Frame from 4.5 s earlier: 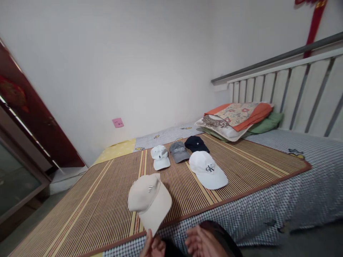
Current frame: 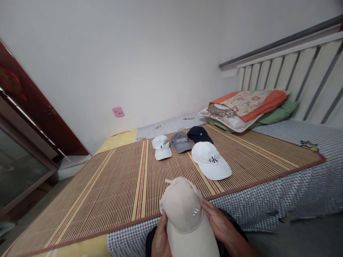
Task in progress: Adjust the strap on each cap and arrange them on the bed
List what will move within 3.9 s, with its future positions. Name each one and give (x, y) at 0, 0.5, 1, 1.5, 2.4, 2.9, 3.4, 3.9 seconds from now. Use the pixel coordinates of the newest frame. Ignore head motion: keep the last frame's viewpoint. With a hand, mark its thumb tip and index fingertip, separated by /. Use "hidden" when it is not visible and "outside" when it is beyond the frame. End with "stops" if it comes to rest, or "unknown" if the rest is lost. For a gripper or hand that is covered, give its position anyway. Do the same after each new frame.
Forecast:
beige cap: (186, 216) (187, 216) (188, 216) (185, 219) (183, 201) (181, 186) (179, 192) (180, 194)
left hand: (166, 209)/(178, 202) (172, 214)/(171, 205) (169, 213)/(170, 205) (162, 207)/(167, 200) (164, 186)/(171, 182) (163, 175)/(168, 170) (160, 180)/(165, 173) (162, 178)/(164, 177)
right hand: (199, 200)/(193, 197) (200, 202)/(193, 196) (200, 201)/(194, 195) (202, 207)/(193, 197) (194, 174)/(183, 174) (187, 160)/(180, 160) (192, 170)/(186, 168) (191, 177)/(181, 180)

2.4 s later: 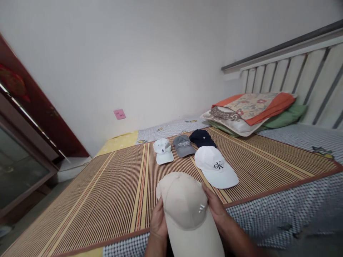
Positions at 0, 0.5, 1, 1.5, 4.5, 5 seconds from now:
beige cap: (188, 213) (184, 196) (183, 203) (185, 207) (182, 226) (183, 225)
left hand: (167, 195)/(173, 192) (165, 182)/(170, 177) (162, 189)/(167, 180) (164, 188)/(166, 186) (162, 200)/(161, 196) (164, 197)/(163, 195)
right hand: (199, 182)/(187, 182) (191, 166)/(183, 166) (198, 179)/(190, 176) (198, 188)/(186, 190) unknown

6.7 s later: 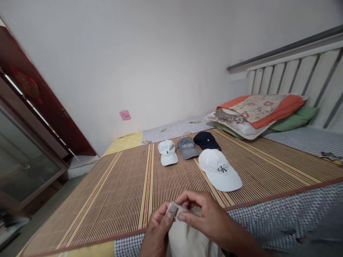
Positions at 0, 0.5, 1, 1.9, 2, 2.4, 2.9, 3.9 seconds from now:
beige cap: (189, 237) (188, 237) (190, 237) (190, 234) (190, 233) (192, 231) stops
left hand: (175, 208)/(178, 210) (175, 208)/(178, 209) (177, 210)/(177, 211) (171, 202)/(174, 210) (170, 203)/(173, 210) (180, 220)/(182, 211) (183, 240)/(188, 218) (177, 230)/(184, 212)
right hand: (180, 216)/(175, 211) (179, 217)/(175, 211) (176, 216)/(176, 210) (179, 190)/(192, 207) (180, 190)/(193, 205) (184, 184)/(193, 199) (185, 185)/(191, 199) (184, 186)/(194, 200)

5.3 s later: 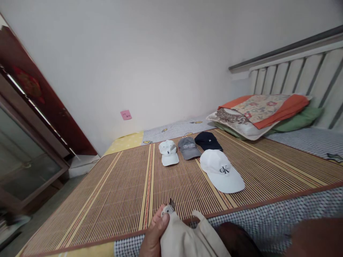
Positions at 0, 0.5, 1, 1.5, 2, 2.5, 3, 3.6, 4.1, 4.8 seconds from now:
beige cap: (188, 239) (184, 244) (177, 248) (178, 249) (184, 252) (182, 256) (176, 256) outside outside outside
left hand: (167, 210)/(169, 212) (160, 214)/(167, 210) (154, 216)/(152, 210) (154, 218)/(156, 212) (161, 221)/(161, 223) (164, 222)/(165, 226) (164, 224)/(165, 230) unknown

